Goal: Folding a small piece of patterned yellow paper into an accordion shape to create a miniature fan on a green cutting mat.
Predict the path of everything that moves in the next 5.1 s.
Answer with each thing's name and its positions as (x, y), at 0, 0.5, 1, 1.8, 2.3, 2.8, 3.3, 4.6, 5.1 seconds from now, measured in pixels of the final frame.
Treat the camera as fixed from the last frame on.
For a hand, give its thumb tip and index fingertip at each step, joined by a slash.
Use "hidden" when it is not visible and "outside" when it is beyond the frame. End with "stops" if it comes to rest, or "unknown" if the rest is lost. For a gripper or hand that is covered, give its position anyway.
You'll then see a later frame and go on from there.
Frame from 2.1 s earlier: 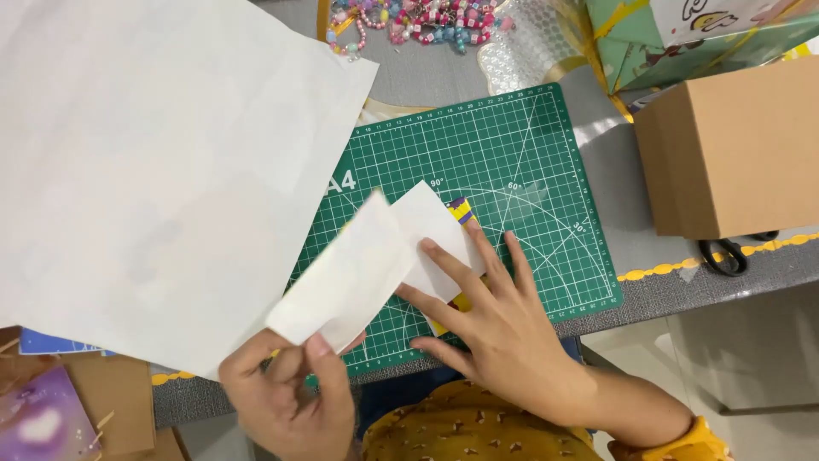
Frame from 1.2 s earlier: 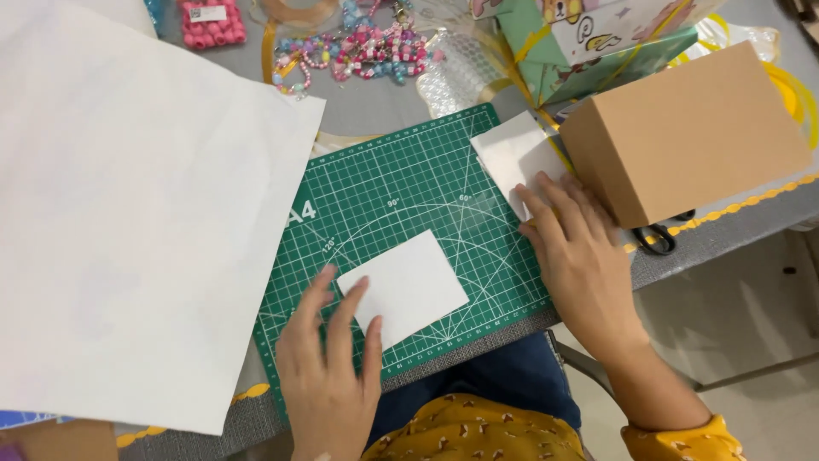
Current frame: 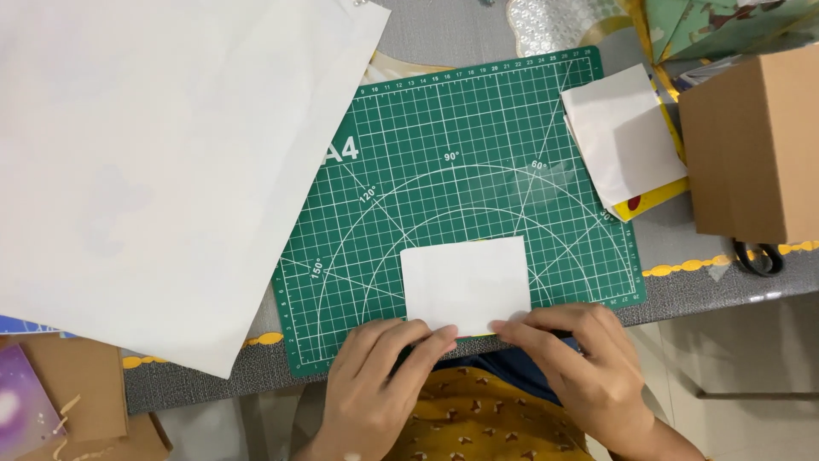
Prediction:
small yellow patterned paper with white back: (466, 287) (463, 282) (463, 282) (462, 285) (459, 285) (459, 283) (463, 299) (478, 306) (471, 294)
left hand: (447, 354)/(448, 328) (446, 332)/(432, 325) (436, 327)/(406, 313) (438, 332)/(470, 312) (389, 339)/(441, 312) (367, 354)/(409, 321) (451, 391)/(438, 389) (473, 364)/(475, 333) (452, 343)/(438, 335)
right hand: (513, 326)/(498, 319) (524, 317)/(513, 304) (527, 315)/(541, 292) (536, 316)/(515, 310) (546, 332)/(494, 313) (539, 333)/(556, 322) (514, 371)/(493, 344) (521, 383)/(543, 408) (511, 328)/(504, 316)

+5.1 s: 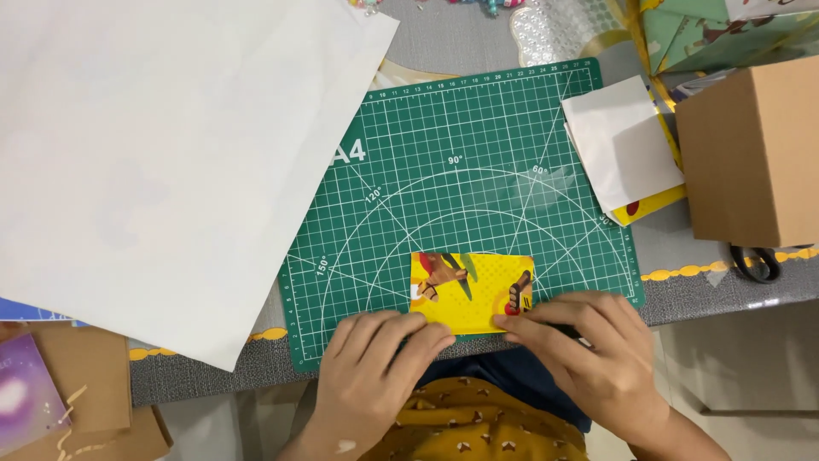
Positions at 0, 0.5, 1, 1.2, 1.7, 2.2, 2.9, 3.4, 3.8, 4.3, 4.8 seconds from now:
small yellow patterned paper with white back: (472, 295) (470, 283) (470, 284) (471, 283) (468, 284) (469, 285) (469, 289) (461, 286) (458, 300) (530, 337) (463, 290)
left hand: (453, 343)/(439, 334) (445, 322)/(427, 316) (440, 319)/(415, 324) (441, 320)/(412, 328) (437, 322)/(410, 328) (439, 327)/(465, 320) (352, 344)/(413, 312) (438, 381)/(426, 379) (451, 368)/(444, 363) (478, 375)/(479, 359) (443, 335)/(452, 317)
right hand: (511, 329)/(504, 316) (519, 312)/(519, 300) (521, 314)/(532, 304) (521, 317)/(540, 294) (520, 315)/(538, 291) (545, 304)/(481, 311) (589, 332)/(541, 315) (510, 350)/(490, 326) (505, 341)/(495, 331) (492, 366)/(506, 350) (479, 340)/(480, 318)

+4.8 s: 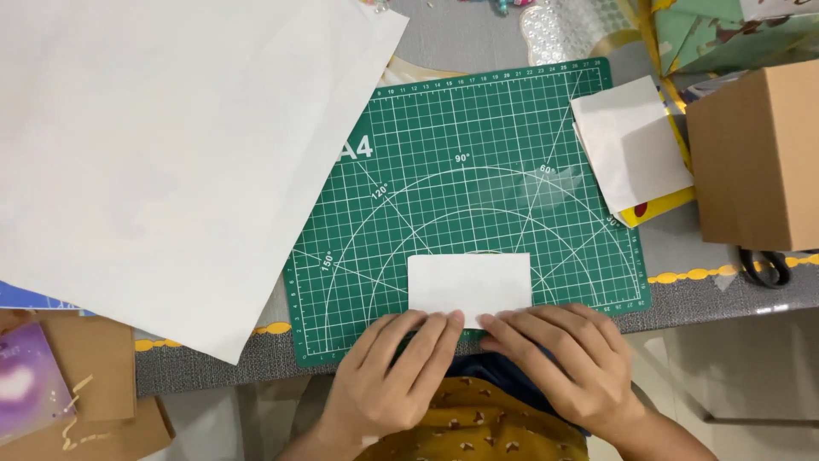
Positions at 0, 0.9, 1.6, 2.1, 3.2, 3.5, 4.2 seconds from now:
small yellow patterned paper with white back: (470, 289) (464, 285) (464, 285) (461, 286) (461, 289) (462, 288) (460, 324)
left hand: (448, 333)/(458, 316) (440, 318)/(425, 316) (439, 310)/(410, 321) (437, 312)/(408, 323) (361, 342)/(433, 312) (333, 365)/(402, 317) (462, 384)/(443, 411)
right hand: (484, 339)/(486, 317) (516, 302)/(515, 298) (513, 306)/(534, 296) (512, 308)/(536, 292) (515, 337)/(476, 311) (512, 338)/(506, 304) (494, 358)/(494, 343)

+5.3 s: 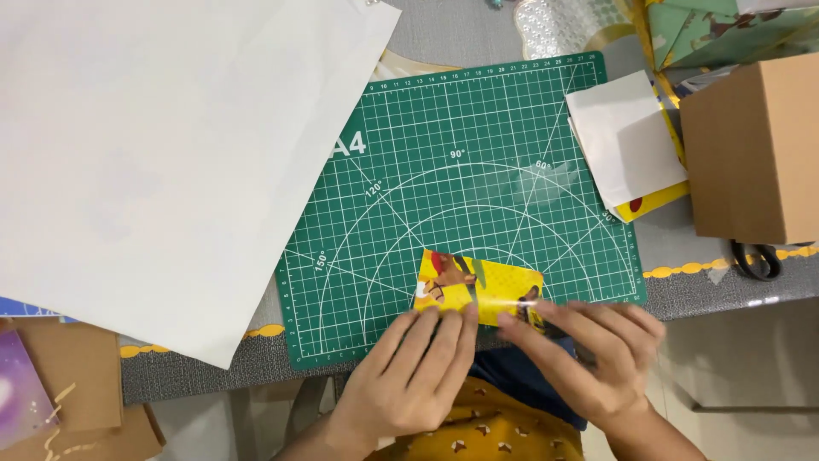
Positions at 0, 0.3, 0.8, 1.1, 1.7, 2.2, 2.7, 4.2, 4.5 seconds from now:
small yellow patterned paper with white back: (479, 291) (475, 292) (470, 286) (470, 287) (471, 284) (472, 285) (469, 289) (452, 282) (512, 316)
left hand: (475, 333)/(474, 314) (454, 337)/(455, 321) (448, 320)/(435, 305) (445, 308)/(420, 305) (440, 303)/(419, 302) (441, 303)/(438, 291) (418, 334)/(461, 307) (472, 365)/(438, 320) (480, 350)/(468, 336)
right hand: (508, 319)/(506, 319) (517, 326)/(500, 306) (522, 309)/(505, 300) (519, 304)/(519, 291) (521, 299)/(518, 289) (517, 301)/(522, 285) (521, 334)/(487, 304) (475, 331)/(480, 311) (492, 344)/(510, 305)

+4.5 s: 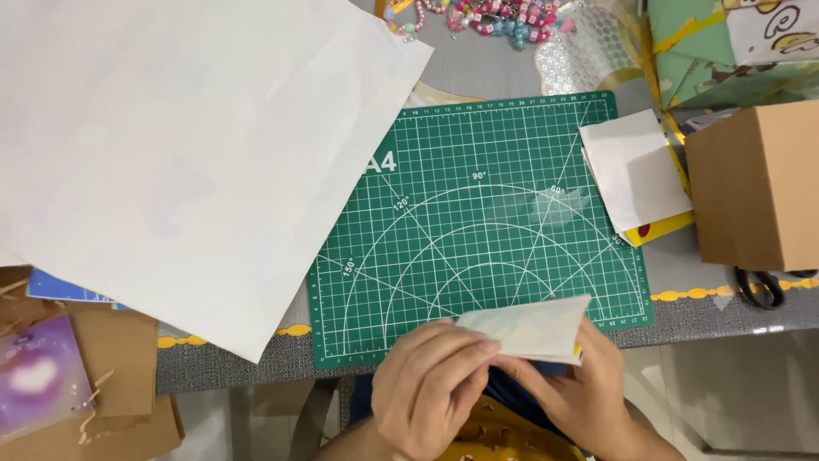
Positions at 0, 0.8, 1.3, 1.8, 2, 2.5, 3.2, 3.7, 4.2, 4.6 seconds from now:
small yellow patterned paper with white back: (525, 329) (478, 303) (477, 299) (475, 298) (475, 296) (477, 295) (476, 299) (480, 300) (469, 291) (480, 294)
left hand: (495, 356)/(485, 343) (461, 333)/(467, 323) (452, 309)/(438, 307) (457, 307)/(434, 310) (455, 303)/(432, 309) (451, 296)/(428, 309) (436, 323)/(469, 301) (359, 341)/(433, 306) (389, 333)/(430, 308) (459, 373)/(445, 364)
right hand: (503, 358)/(521, 322) (523, 329)/(503, 315) (515, 315)/(522, 303) (523, 304)/(514, 292) (518, 304)/(513, 292) (518, 307)/(531, 292) (525, 318)/(487, 308) (595, 335)/(537, 303) (493, 316)/(480, 283) (507, 326)/(508, 315)

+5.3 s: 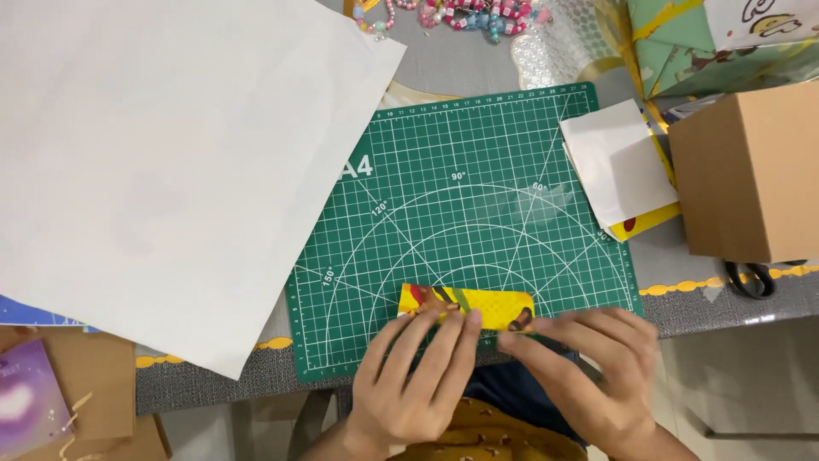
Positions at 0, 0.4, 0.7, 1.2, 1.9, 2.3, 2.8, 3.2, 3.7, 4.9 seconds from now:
small yellow patterned paper with white back: (467, 309) (474, 308) (475, 307) (475, 306) (474, 304) (470, 303) (471, 310) (467, 310) (476, 325) (474, 317)
left hand: (472, 329)/(477, 320) (456, 334)/(464, 319) (452, 325)/(447, 311) (447, 312)/(426, 313) (440, 305)/(422, 310) (444, 315)/(471, 303) (364, 340)/(422, 314) (419, 348)/(415, 339) (453, 354)/(442, 346) (452, 340)/(454, 322)
right hand: (511, 334)/(514, 337) (521, 322)/(503, 310) (515, 320)/(522, 308) (521, 302)/(531, 297) (523, 303)/(536, 297) (528, 304)/(488, 309) (572, 321)/(517, 312) (485, 316)/(487, 305) (504, 364)/(502, 336) (514, 330)/(493, 312)

